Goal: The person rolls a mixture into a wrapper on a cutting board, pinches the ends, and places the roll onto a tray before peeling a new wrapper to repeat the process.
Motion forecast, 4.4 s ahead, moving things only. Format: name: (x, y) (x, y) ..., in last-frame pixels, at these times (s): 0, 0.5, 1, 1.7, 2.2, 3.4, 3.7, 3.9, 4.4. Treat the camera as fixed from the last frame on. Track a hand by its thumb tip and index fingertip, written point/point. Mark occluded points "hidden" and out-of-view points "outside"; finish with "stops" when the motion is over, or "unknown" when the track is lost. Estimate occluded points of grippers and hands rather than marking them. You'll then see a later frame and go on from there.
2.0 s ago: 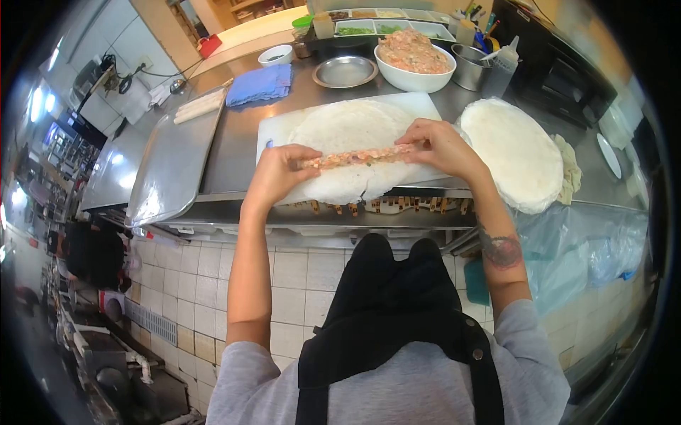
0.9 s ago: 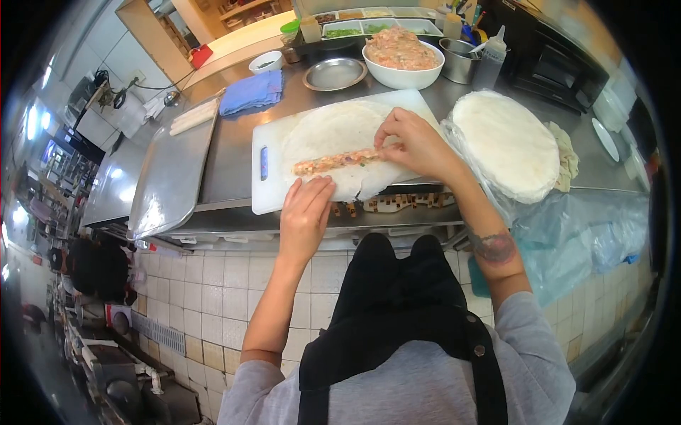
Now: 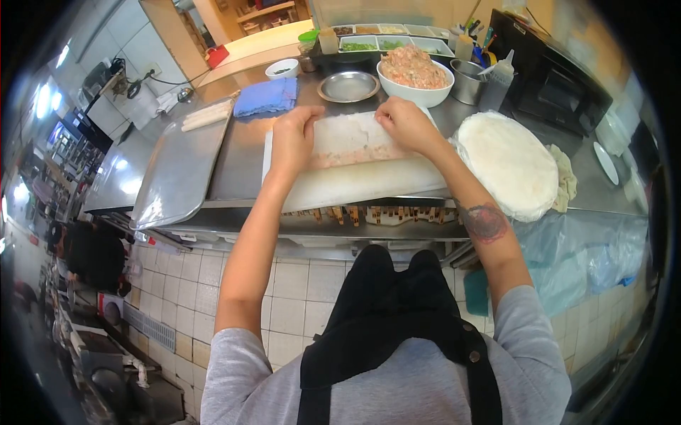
white wrapper with meat filling (spring roll): (351, 143) (342, 155) (343, 159) (374, 156) (360, 158) (376, 135) (362, 160) (363, 160) (358, 160)
left hand: (316, 120)/(321, 113) (327, 160)/(329, 150) (332, 173)/(326, 161) (373, 167)/(373, 155) (347, 168)/(344, 153) (327, 179)/(320, 164) (322, 177)/(320, 161) (321, 176)/(318, 165) (307, 175)/(306, 165)
right hand: (379, 119)/(379, 120) (347, 161)/(342, 149) (353, 169)/(344, 154) (391, 167)/(387, 154) (380, 171)/(378, 157) (339, 176)/(340, 163) (402, 165)/(402, 150) stops

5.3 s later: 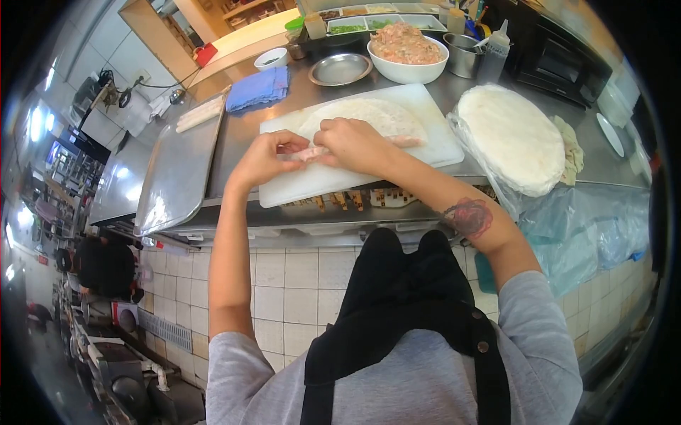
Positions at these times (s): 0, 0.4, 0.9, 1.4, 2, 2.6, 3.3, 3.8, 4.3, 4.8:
white wrapper with meat filling (spring roll): (364, 117) (362, 122) (360, 121) (345, 144) (340, 145) (342, 133) (339, 139) (357, 136) (359, 135) (374, 140)
left hand: (302, 165)/(303, 151) (297, 164)/(298, 150) (292, 160)/(296, 151) (313, 164)/(314, 148) (322, 161)/(321, 148) (313, 143)/(315, 137) (320, 150)/(325, 136) (315, 152)/(319, 140) (320, 150)/(323, 136) (374, 133)/(372, 130)
right hand: (324, 159)/(323, 146) (314, 160)/(313, 149) (314, 160)/(314, 145) (373, 156)/(367, 139) (356, 157)/(353, 142) (372, 134)/(370, 124) (346, 149)/(345, 135) (402, 143)/(403, 131) (404, 134)/(399, 122) (392, 137)/(393, 132)

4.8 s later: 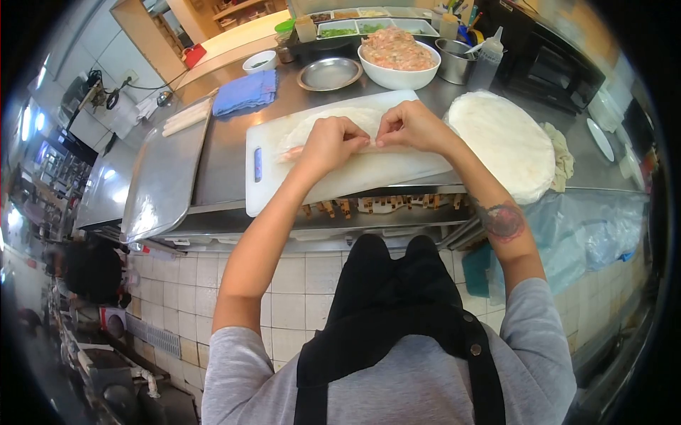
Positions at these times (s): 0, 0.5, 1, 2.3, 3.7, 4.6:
white wrapper with meat filling (spring roll): (363, 148) (366, 146) (344, 149) (317, 150) (333, 137) (342, 138)
left hand: (363, 140)/(361, 137) (365, 153)/(362, 144) (360, 126)/(370, 126) (300, 161)/(303, 147) (304, 140)/(310, 133) (297, 152)/(303, 138)
right hand: (381, 145)/(382, 140) (384, 152)/(379, 140) (378, 160)/(372, 145) (329, 161)/(325, 146) (364, 147)/(354, 132) (397, 146)/(397, 135)

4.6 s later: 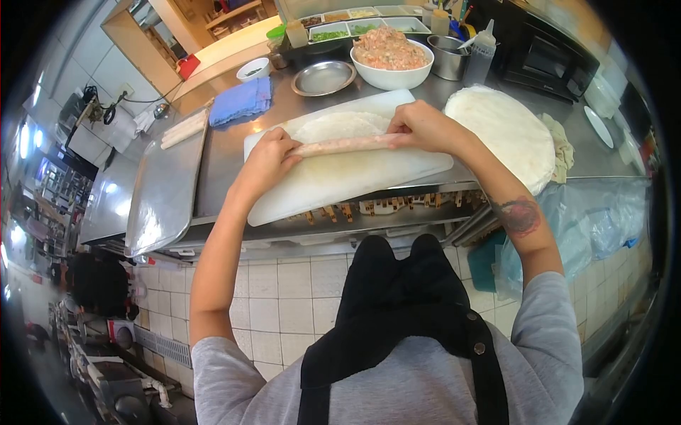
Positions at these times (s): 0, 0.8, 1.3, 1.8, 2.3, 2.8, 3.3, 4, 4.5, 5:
white wrapper with meat filling (spring roll): (339, 142) (337, 136) (321, 138) (336, 137) (340, 133) (339, 128) (333, 131) (339, 127) (340, 121) (334, 120)
left hand: (295, 159)/(300, 145) (291, 144)/(288, 145) (300, 142)/(303, 136) (303, 152)/(302, 140) (295, 146)/(296, 137) (291, 135)/(292, 133) (324, 143)/(329, 125) (291, 141)/(294, 130) (289, 127)/(292, 122) (293, 129)/(294, 120)
right hand: (395, 147)/(394, 136) (384, 131)/(385, 129) (343, 147)/(327, 134) (379, 143)/(374, 131) (386, 134)/(382, 122) (387, 122)/(384, 119) (350, 139)/(341, 126) (390, 127)/(383, 117) (389, 113)/(385, 112) (372, 115)/(362, 110)

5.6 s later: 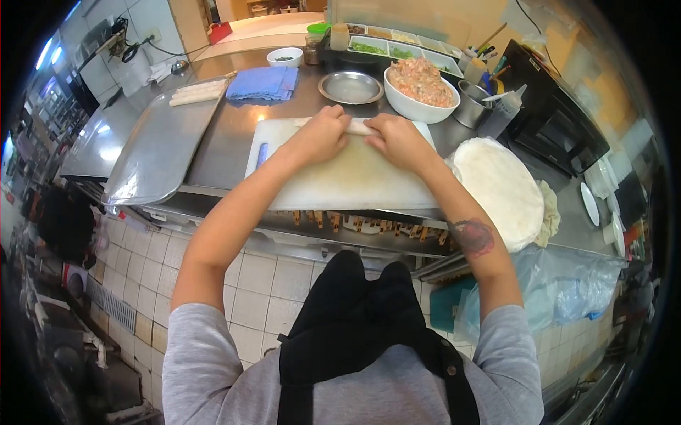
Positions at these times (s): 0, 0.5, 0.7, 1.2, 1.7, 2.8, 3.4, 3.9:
white wrapper with meat filling (spring roll): (358, 126) (364, 168) (364, 163) (361, 166) (358, 176) (382, 250) (384, 256) (392, 264)
left hand: (340, 138)/(350, 121) (356, 193)/(357, 157) (372, 198)/(363, 148) (375, 213)/(361, 159) (380, 232)/(374, 218) (396, 251)/(398, 241) (403, 256)/(405, 249) (415, 271)/(409, 266)
right hand: (372, 139)/(367, 126) (381, 192)/(373, 168) (370, 182)/(365, 147) (369, 197)/(370, 155) (396, 209)/(389, 185) (397, 253)/(390, 243) (400, 260)/(389, 248) (398, 265)/(401, 252)

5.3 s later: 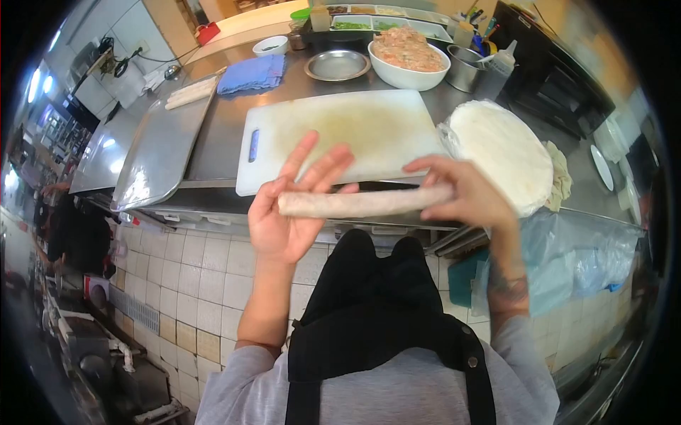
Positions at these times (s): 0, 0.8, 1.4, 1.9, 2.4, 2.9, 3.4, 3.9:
white wrapper with meat filling (spring roll): (364, 203) (379, 216) (379, 217) (390, 225) (392, 223) (357, 213) (242, 118) (183, 108)
left hand: (268, 166)/(315, 139) (401, 224)/(393, 222) (404, 222)/(406, 213) (420, 242)/(403, 232) (426, 241)/(403, 232) (366, 174)/(370, 177) (216, 95)/(225, 95) (169, 100)/(170, 102)
right hand: (428, 221)/(412, 179) (380, 208)/(380, 201) (388, 213)/(389, 204) (398, 219)/(393, 209) (396, 232)/(403, 214) (379, 251)/(358, 196) (338, 175)/(326, 136) (405, 189)/(400, 161)

